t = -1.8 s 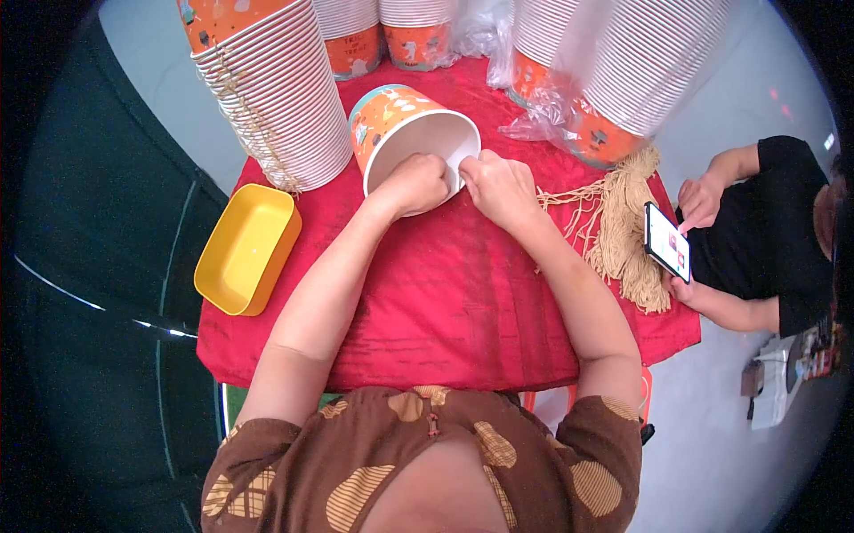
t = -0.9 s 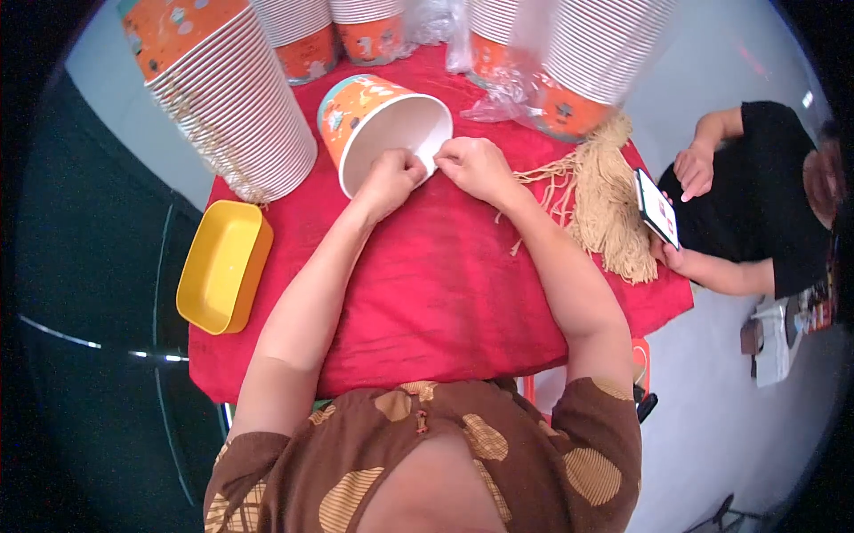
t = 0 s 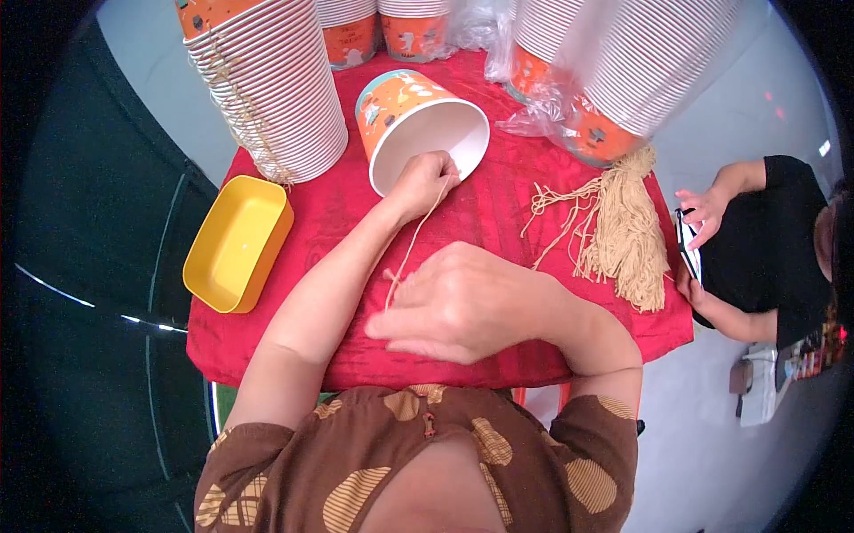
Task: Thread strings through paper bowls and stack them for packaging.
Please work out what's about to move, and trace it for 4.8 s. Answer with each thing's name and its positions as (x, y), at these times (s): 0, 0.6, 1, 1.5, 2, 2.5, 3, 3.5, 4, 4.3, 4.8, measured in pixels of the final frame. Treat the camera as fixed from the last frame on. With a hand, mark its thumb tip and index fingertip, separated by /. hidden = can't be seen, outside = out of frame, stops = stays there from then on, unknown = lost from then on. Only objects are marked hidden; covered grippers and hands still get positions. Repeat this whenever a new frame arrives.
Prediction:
beige string: (412, 243) (416, 275) (418, 272) (416, 270) (416, 270) (415, 268) (414, 268) (412, 269) (412, 269) (406, 266) (406, 261)
left hand: (454, 179)/(450, 180) (452, 177)/(450, 177) (453, 176)/(450, 178) (456, 170)/(456, 174) (457, 173)/(454, 173) (453, 172)/(456, 167) (449, 171)/(451, 166) (455, 171)/(450, 166) (454, 172)/(448, 170) (442, 168)/(441, 170) (429, 163)/(428, 162)
right hand: (407, 326)/(389, 311) (471, 169)/(468, 158) (468, 170)/(468, 166) (470, 172)/(469, 170) (466, 180)/(466, 176) (470, 166)/(464, 160) (469, 170)/(460, 152) (469, 168)/(456, 161) (466, 173)/(463, 172) (467, 183)/(467, 181) (471, 186)/(470, 184)

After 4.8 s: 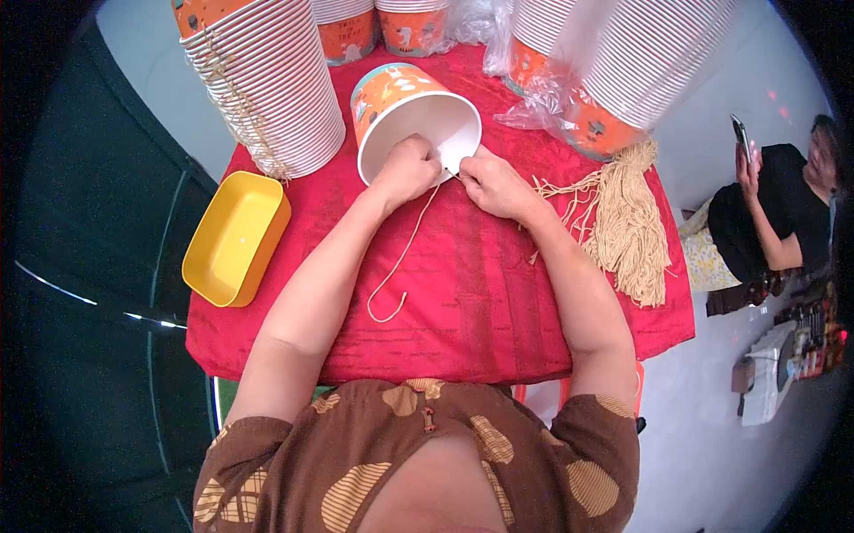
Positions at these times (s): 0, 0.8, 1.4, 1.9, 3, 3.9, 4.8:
beige string: (403, 255) (406, 251) (409, 248) (412, 244) (416, 247) (422, 246) (417, 252)
left hand: (426, 157)/(425, 156) (451, 167)/(445, 174) (450, 179)/(451, 179) (448, 173)/(448, 176) (434, 159)/(444, 162) (436, 175)/(434, 173) (435, 174)/(436, 179)
right hand: (467, 180)/(467, 178) (465, 183)/(467, 182) (462, 174)/(464, 179) (466, 158)/(466, 166) (449, 168)/(452, 165) (452, 169)/(455, 167) (448, 175)/(454, 174)

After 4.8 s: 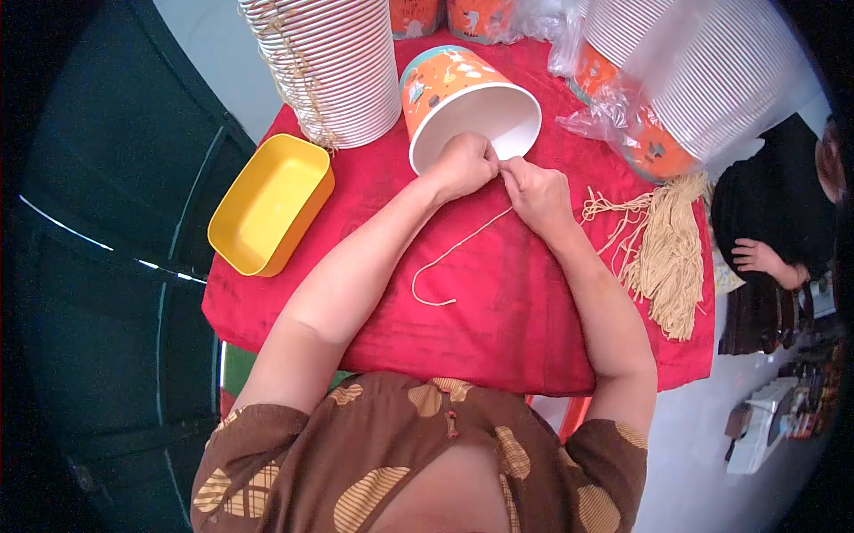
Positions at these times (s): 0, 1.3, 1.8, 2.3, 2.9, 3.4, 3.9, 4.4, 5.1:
orange patterned paper bowl: (468, 108) (473, 107) (470, 106) (466, 109) (468, 110) (472, 114) (472, 148) (493, 138) (484, 191)
beige string: (460, 244) (457, 243) (460, 242) (458, 241) (466, 234) (477, 219) (479, 234) (538, 228) (575, 251)
left hand: (490, 167)/(490, 171) (496, 171)/(490, 175) (485, 165)/(486, 173) (482, 157)/(481, 166) (483, 159)/(481, 165) (466, 173)/(491, 162) (391, 173)/(405, 157) (422, 167)/(423, 153) (444, 295)/(465, 277)
right hand: (505, 171)/(510, 170) (507, 169)/(506, 172) (517, 171)/(515, 169) (518, 179)/(510, 176) (518, 166)/(521, 170) (522, 113)/(532, 114) (526, 131)/(531, 129) (522, 251)/(514, 262) (584, 267)/(558, 283)

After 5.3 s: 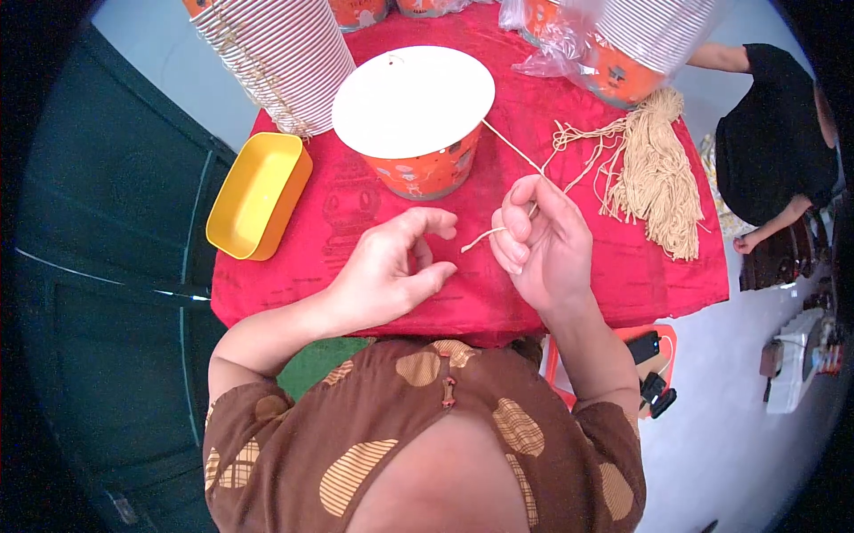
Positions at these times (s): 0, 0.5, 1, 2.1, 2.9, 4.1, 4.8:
orange patterned paper bowl: (415, 120) (415, 120) (415, 120) (415, 120) (416, 107) (404, 67) (424, 103)
beige string: (534, 165) (482, 195) (484, 192) (460, 170) (492, 131) (395, 50) (422, 102)
left hand: (446, 269)/(452, 226) (446, 258)/(440, 256) (440, 255)/(430, 247) (411, 103)/(413, 107) (427, 148)/(455, 145) (428, 132)/(418, 135) (443, 170)/(438, 169)
right hand: (549, 178)/(523, 192) (530, 203)/(541, 165) (462, 250)/(471, 248) (467, 176)/(481, 189) (456, 168)/(471, 171) (474, 129)/(462, 116) (480, 162)/(478, 157)

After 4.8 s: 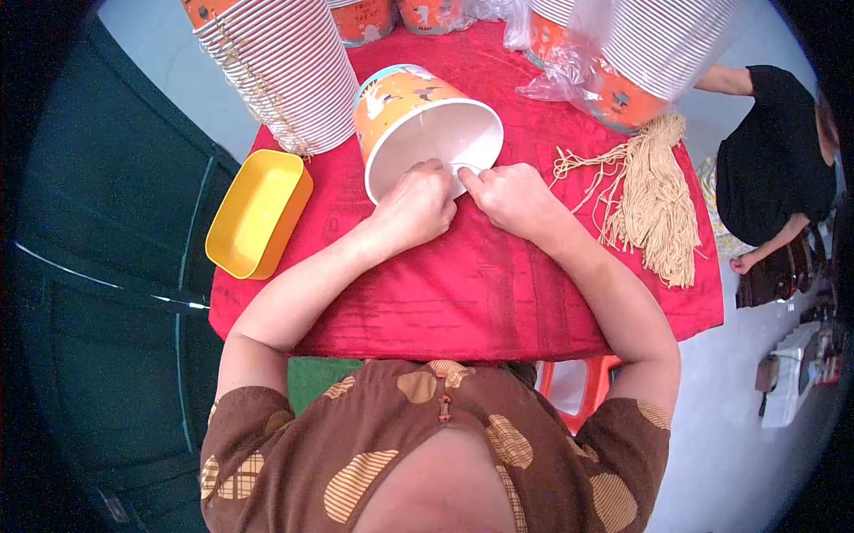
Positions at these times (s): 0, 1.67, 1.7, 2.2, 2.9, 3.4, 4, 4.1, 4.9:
beige string: (423, 127) (414, 188) (412, 188) (421, 194) (431, 202) (425, 195) (425, 193) (424, 194) (412, 174)
left hand: (442, 197)/(438, 195) (455, 180)/(451, 179) (455, 179)/(450, 180) (461, 174)/(453, 173) (463, 172)/(454, 166) (459, 171)/(451, 168) (462, 170)/(451, 171) (462, 172)/(452, 172) (456, 174)/(450, 174)
right hand: (480, 189)/(478, 183) (428, 219)/(411, 207) (436, 211)/(420, 200) (482, 159)/(474, 149) (477, 165)/(472, 153) (481, 160)/(473, 152) (472, 172)/(469, 159) (471, 170)/(470, 159) (467, 181)/(467, 176)

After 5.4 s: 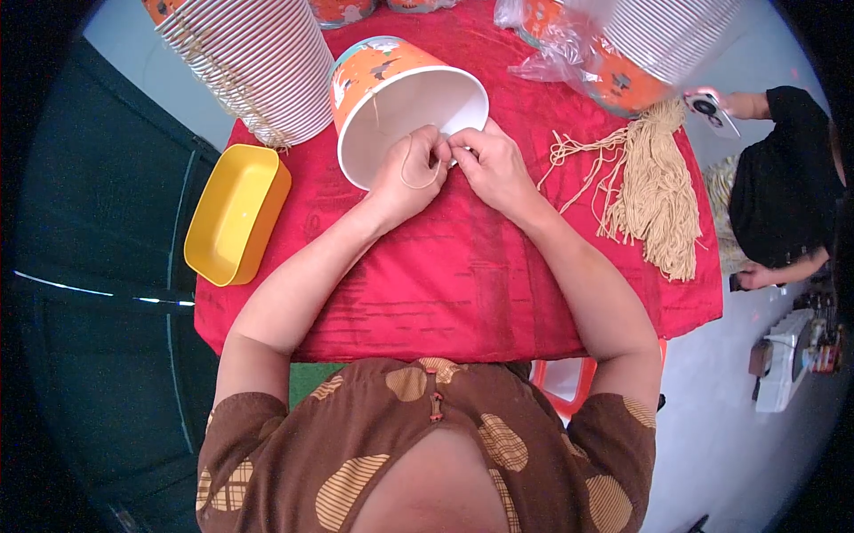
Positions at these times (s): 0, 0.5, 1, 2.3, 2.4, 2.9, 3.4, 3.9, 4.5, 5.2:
orange patterned paper bowl: (407, 108) (410, 106) (411, 106) (388, 107) (387, 107) (399, 103) (402, 105) (405, 102) stops
beige string: (415, 187) (425, 183) (423, 186) (407, 176) (406, 176) (416, 143) (429, 142) (436, 144) (448, 167) (456, 165)
left hand: (444, 160)/(440, 158) (441, 155)/(439, 146) (446, 161)/(434, 154) (423, 149)/(418, 150) (422, 149)/(417, 150) (447, 153)/(444, 166) (444, 153)/(440, 162) (429, 162)/(439, 165) (431, 163)/(441, 164) (438, 161)/(441, 164)
right hand: (459, 150)/(454, 143) (456, 150)/(447, 138) (460, 149)/(450, 146) (457, 171)/(458, 165) (458, 172)/(458, 166) (466, 172)/(461, 164) (466, 166)/(466, 166) (464, 172)/(466, 170) (464, 171)/(477, 172) (475, 148)/(484, 149)

